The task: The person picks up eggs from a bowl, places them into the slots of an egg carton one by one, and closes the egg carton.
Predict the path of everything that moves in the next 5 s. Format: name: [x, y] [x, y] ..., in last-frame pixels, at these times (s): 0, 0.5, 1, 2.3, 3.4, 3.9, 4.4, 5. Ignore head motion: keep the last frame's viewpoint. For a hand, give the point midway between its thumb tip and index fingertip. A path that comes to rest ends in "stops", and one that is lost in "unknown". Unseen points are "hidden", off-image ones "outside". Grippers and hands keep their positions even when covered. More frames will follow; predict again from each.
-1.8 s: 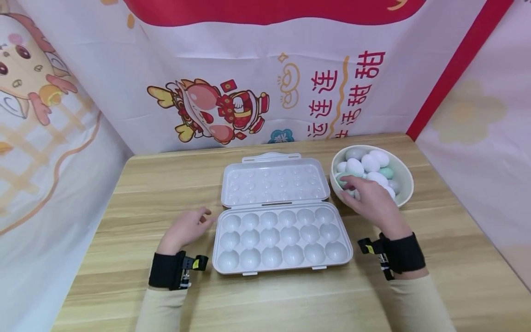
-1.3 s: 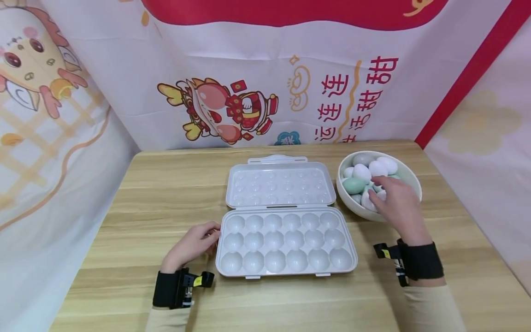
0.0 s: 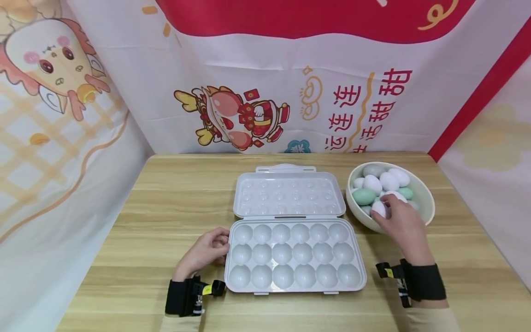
white egg: [379, 209] [378, 206] [365, 195] [298, 201] [269, 212] [253, 224] [242, 229] [241, 232]
right hand: [372, 206] [373, 203] [359, 192] [291, 200] [263, 212] [247, 224] [237, 228] [237, 230]

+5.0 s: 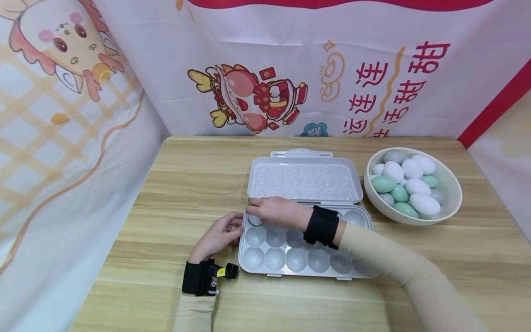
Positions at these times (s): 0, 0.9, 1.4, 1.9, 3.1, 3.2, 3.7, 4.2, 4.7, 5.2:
right hand: [251, 216] [265, 211] [292, 199] [315, 193] [380, 196] [385, 197] [404, 200] [412, 203] [412, 206] [409, 202]

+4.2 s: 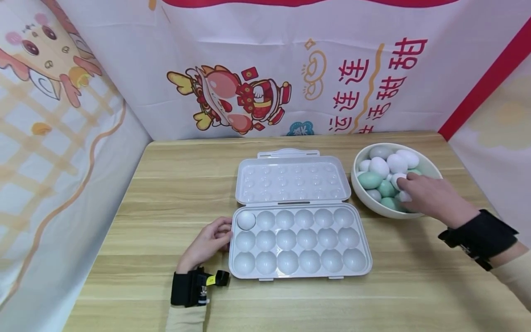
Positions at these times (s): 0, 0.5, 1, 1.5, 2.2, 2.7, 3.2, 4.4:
white egg: [406, 196] [405, 197] [404, 192] [394, 187] [365, 183] [340, 190] [315, 198] [267, 216]
right hand: [397, 198] [397, 202] [394, 198] [384, 191] [357, 186] [333, 191] [310, 202] [263, 218]

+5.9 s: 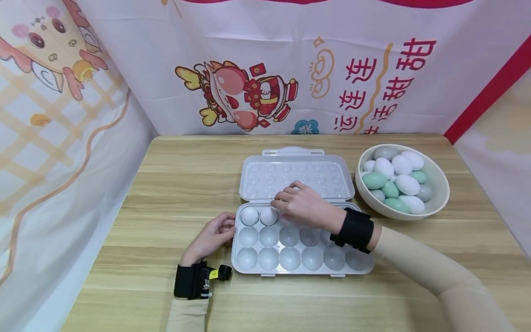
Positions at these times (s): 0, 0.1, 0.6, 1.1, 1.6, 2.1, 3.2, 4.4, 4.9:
mint green egg: [374, 180] [374, 180] [374, 180] [373, 180] [373, 179] [372, 179] [373, 180] [353, 185] [326, 200]
right hand: [273, 212] [277, 211] [301, 200] [331, 186] [358, 177] [365, 179] [367, 182] [347, 187] [321, 202]

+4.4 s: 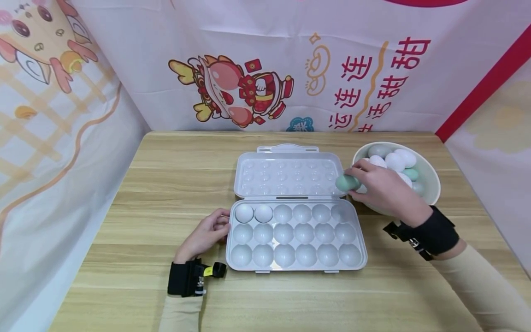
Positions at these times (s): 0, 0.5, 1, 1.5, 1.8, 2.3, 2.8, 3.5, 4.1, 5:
mint green egg: [348, 183] [321, 198] [301, 201] [286, 207] [283, 210] stops
right hand: [342, 185] [316, 199] [296, 206] [283, 209] [281, 210] [276, 212] [277, 210] [292, 207] [303, 203] [329, 177]

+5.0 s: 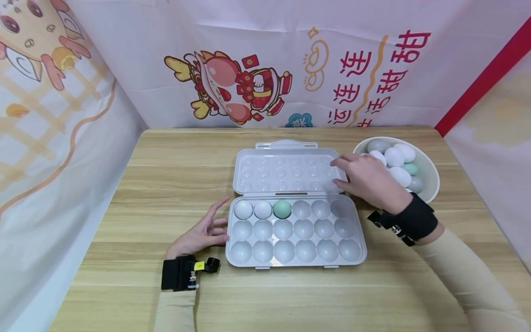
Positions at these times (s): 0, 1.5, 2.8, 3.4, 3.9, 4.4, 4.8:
white egg: [377, 160] [374, 161] [373, 161] [359, 162] [348, 169] [333, 181] [318, 194]
right hand: [329, 174] [366, 159] [367, 159] [355, 162] [343, 169] [329, 179] [315, 196]

